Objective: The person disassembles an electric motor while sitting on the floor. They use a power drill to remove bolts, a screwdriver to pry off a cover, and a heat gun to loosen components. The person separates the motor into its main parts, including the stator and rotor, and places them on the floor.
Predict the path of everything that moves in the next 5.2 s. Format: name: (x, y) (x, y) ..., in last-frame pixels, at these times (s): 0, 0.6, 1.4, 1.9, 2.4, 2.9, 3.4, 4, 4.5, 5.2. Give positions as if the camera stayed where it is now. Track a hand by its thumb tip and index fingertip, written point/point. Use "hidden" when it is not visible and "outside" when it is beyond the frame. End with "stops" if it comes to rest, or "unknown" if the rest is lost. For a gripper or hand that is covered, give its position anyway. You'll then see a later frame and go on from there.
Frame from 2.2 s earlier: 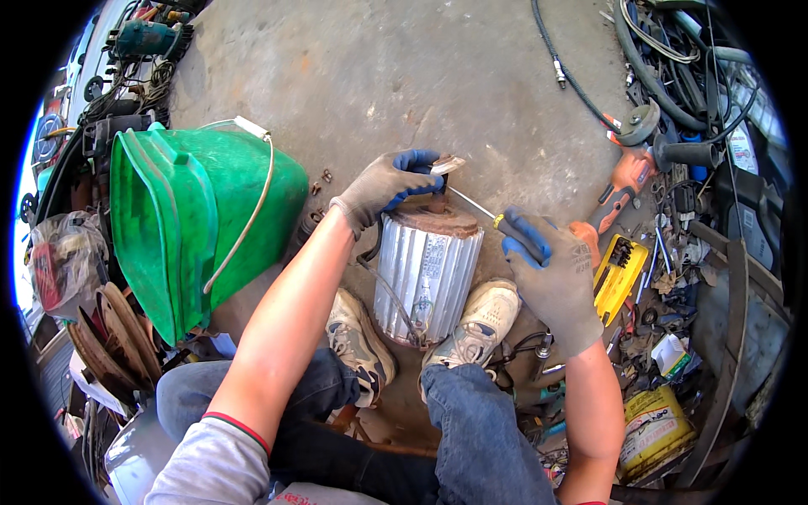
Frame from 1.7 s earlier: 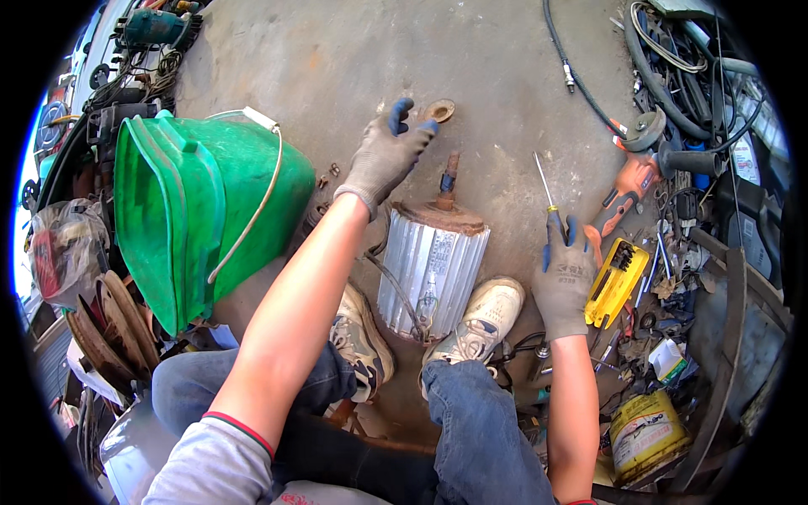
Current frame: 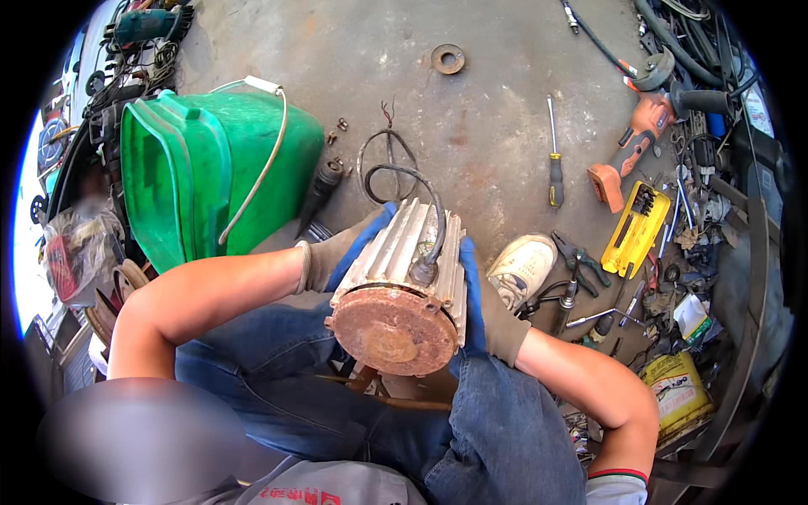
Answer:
finned silver motor housing (stator) with cord: (407, 259) (415, 247) (411, 239) (410, 244) (409, 252) (407, 261) stops
rotor with rusty round end cover: (394, 330) (395, 329) (353, 302) (389, 284) (391, 305) outside (600, 118) (587, 124) (581, 140) (581, 140)
left hand: (396, 210)/(427, 233) (407, 199)/(432, 220) (393, 185)/(413, 207) (305, 219)/(351, 236) (340, 304)/(372, 258) (213, 472)/outside (213, 295)/(225, 229) (216, 262)/(227, 214) (245, 341)/(207, 276) (372, 440)/(378, 408)
right hand: (461, 242)/(415, 248) (471, 230)/(425, 237) (465, 211)/(433, 243) (468, 271)/(469, 265) (441, 329)/(443, 289) unknown

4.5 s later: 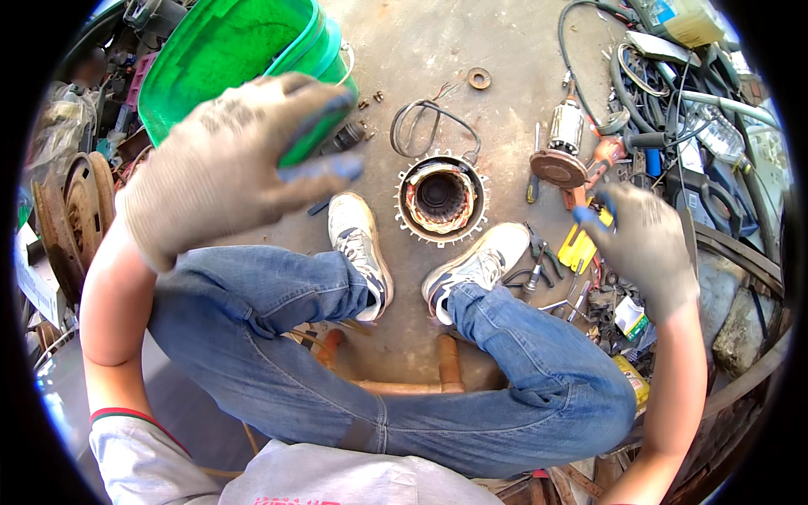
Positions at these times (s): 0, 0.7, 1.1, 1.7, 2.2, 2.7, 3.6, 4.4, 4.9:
left hand: (338, 179)/(336, 99) (381, 387)/(399, 339) (375, 386)/(390, 340) (377, 387)/(394, 340) (376, 382)/(391, 337) (376, 382)/(391, 336) (425, 58)/(419, 44) (409, 167)/(422, 148) (428, 176)/(440, 153)
right hand: (587, 225)/(607, 204) (441, 402)/(475, 383) (436, 403)/(469, 385) (436, 427)/(463, 395) (439, 431)/(468, 390) (439, 431)/(467, 390) (484, 428)/(491, 379) (462, 419)/(487, 373) (505, 216)/(510, 214)

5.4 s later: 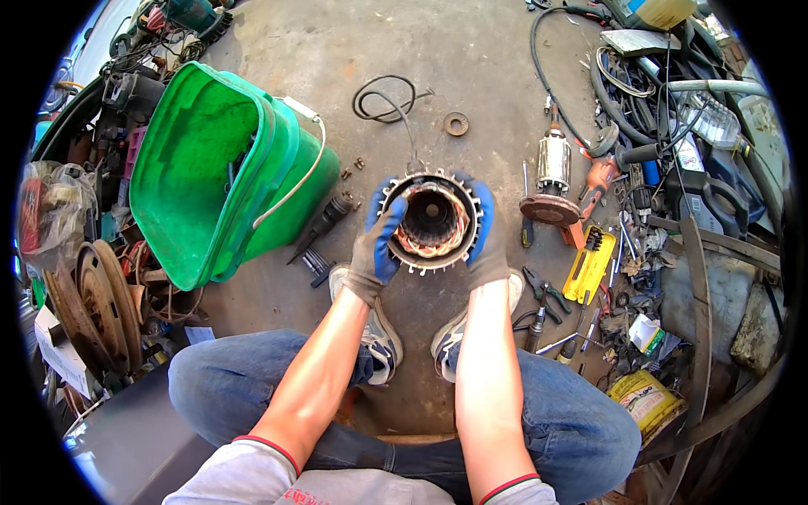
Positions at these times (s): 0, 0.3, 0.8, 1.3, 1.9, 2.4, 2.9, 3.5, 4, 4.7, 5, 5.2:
finned silver motor housing (stator) with cord: (432, 220) (439, 153) (429, 159) (429, 159) (429, 159) (429, 159) (429, 159) (429, 159) (439, 145) (443, 146) (432, 151) (431, 149)
air blow gun with yellowish hose: hidden hidden (323, 359) (323, 359) (323, 359) (336, 341) (123, 382) (656, 173) (474, 247) (549, 273) (497, 471) (508, 383)
left hand: (399, 204)/(401, 181) (401, 142)/(403, 122) (336, 137)/(326, 114) (228, 187)/(246, 163) (225, 294)/(231, 289) (350, 331)/(330, 336) (149, 337)/(112, 327) (667, 176)/(621, 104) (438, 194)/(398, 111) (448, 176)/(401, 107) (436, 156)/(397, 91) (439, 151)/(405, 93)
right hand: (473, 186)/(454, 175) (474, 110)/(451, 111) (650, 304)/(655, 272) (523, 471)/(522, 469) (552, 430)/(552, 427) (592, 428)/(594, 424) (698, 382)/(708, 353) (569, 228)/(584, 188) (484, 290)/(487, 267) (544, 321)/(555, 278) (514, 502)/(525, 461) (504, 419)/(516, 384)

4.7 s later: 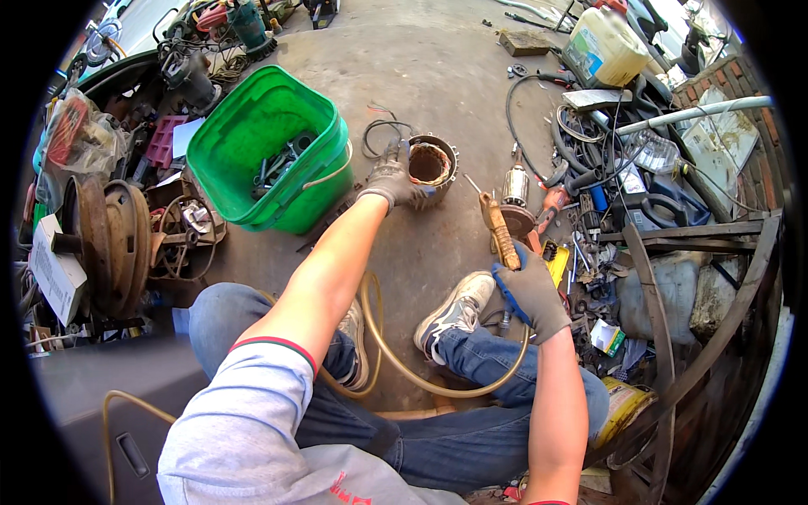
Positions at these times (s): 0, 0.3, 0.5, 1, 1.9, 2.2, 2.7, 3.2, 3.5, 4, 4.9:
air blow gun with yellowish hose: (497, 227) (478, 351) (477, 329) (445, 268) (485, 286) (453, 229) (423, 197) (434, 187) (438, 188) (471, 213) (451, 177)
left hand: (430, 190)/(402, 140) (424, 173)/(402, 127) (427, 168)/(408, 128) (400, 174)/(368, 144) (402, 164)/(399, 138) (413, 198)/(400, 147) (409, 189)/(390, 151) (415, 191)/(396, 156) (413, 190)/(394, 156) (414, 187)/(394, 153) (419, 195)/(398, 158)
right hand: (499, 268)/(505, 244) (500, 403)/(500, 350) (476, 366)/(484, 342) (439, 297)/(450, 289) (485, 342)/(486, 309) (453, 262)/(453, 250) (434, 228)/(429, 211) (440, 215)/(440, 205) (447, 216)/(444, 207) (482, 242)/(483, 247) (459, 207)/(458, 205)

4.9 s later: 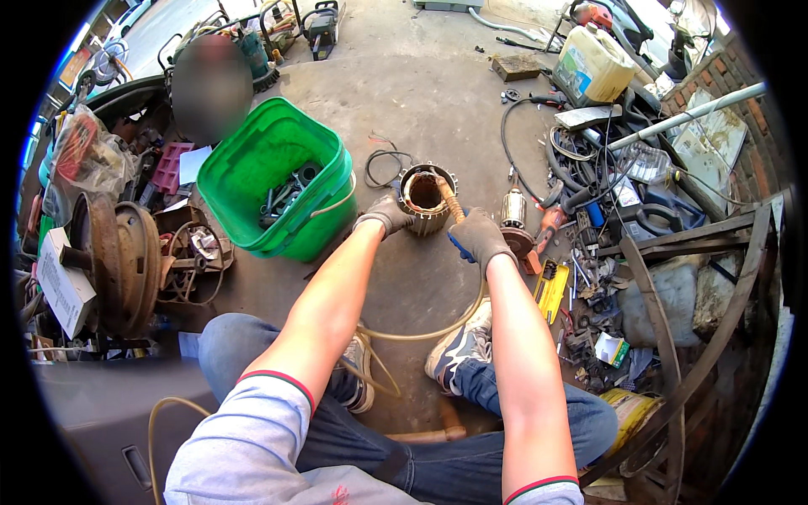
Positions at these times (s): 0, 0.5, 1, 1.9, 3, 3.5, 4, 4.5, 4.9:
air blow gun with yellowish hose: (451, 202) (452, 215) (477, 225) (589, 238) (488, 167) (456, 232) (451, 202) (473, 212) (442, 199)
left hand: (420, 220)/(399, 186) (406, 220)/(393, 194) (411, 210)/(403, 191) (494, 197)/(500, 180) (504, 151)/(512, 177) (419, 198)/(408, 205) (412, 204)/(400, 177) (413, 203)/(400, 176) (404, 188)/(402, 174)
right hand: (459, 230)/(458, 229) (464, 238)/(467, 242) (478, 266)/(479, 256) (532, 278)/(552, 247) (493, 251)/(512, 206) (456, 254)/(465, 247) (451, 219)/(462, 218) (481, 233)/(493, 227) (452, 222)/(465, 214)

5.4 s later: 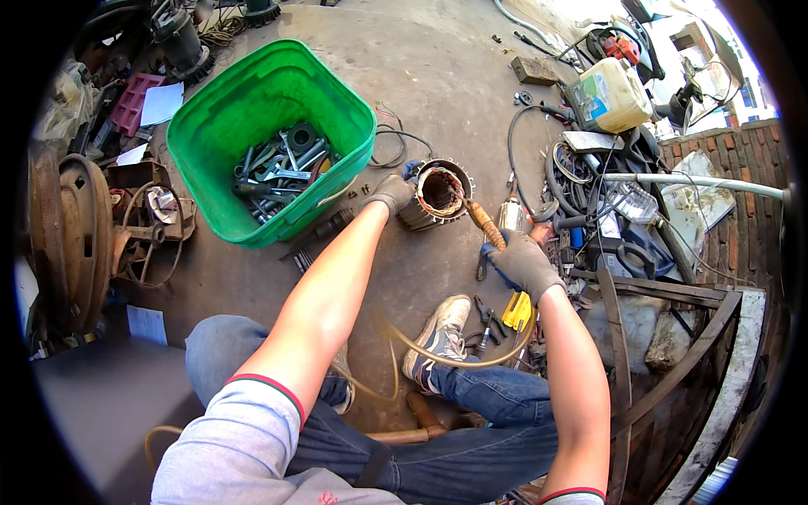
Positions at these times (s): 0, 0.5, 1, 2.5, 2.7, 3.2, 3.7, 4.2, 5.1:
finned silver motor housing (stator) with cord: (437, 194) (429, 198) (409, 195) (451, 213) (451, 228) (458, 237) (450, 260) (394, 237) (389, 229)
air blow gun with yellowish hose: (485, 223) (476, 262) (400, 271) (351, 290) (342, 293) (315, 305) hidden hidden hidden
left hand: (412, 180)/(416, 168) (433, 160)/(427, 152) (425, 154)/(427, 153) (461, 188)/(470, 182) (456, 204)/(462, 193) (466, 282)/(490, 262) (437, 234)/(429, 217) (375, 226)/(383, 210) (389, 203)/(367, 190)
right hand: (485, 254)/(495, 245) (461, 280)/(457, 280) (469, 325)/(463, 320) (325, 311)/(323, 321) (358, 308)/(359, 317) (495, 275)/(472, 261) (484, 286)/(468, 296) (443, 256)/(433, 255) (466, 421)/(489, 412)

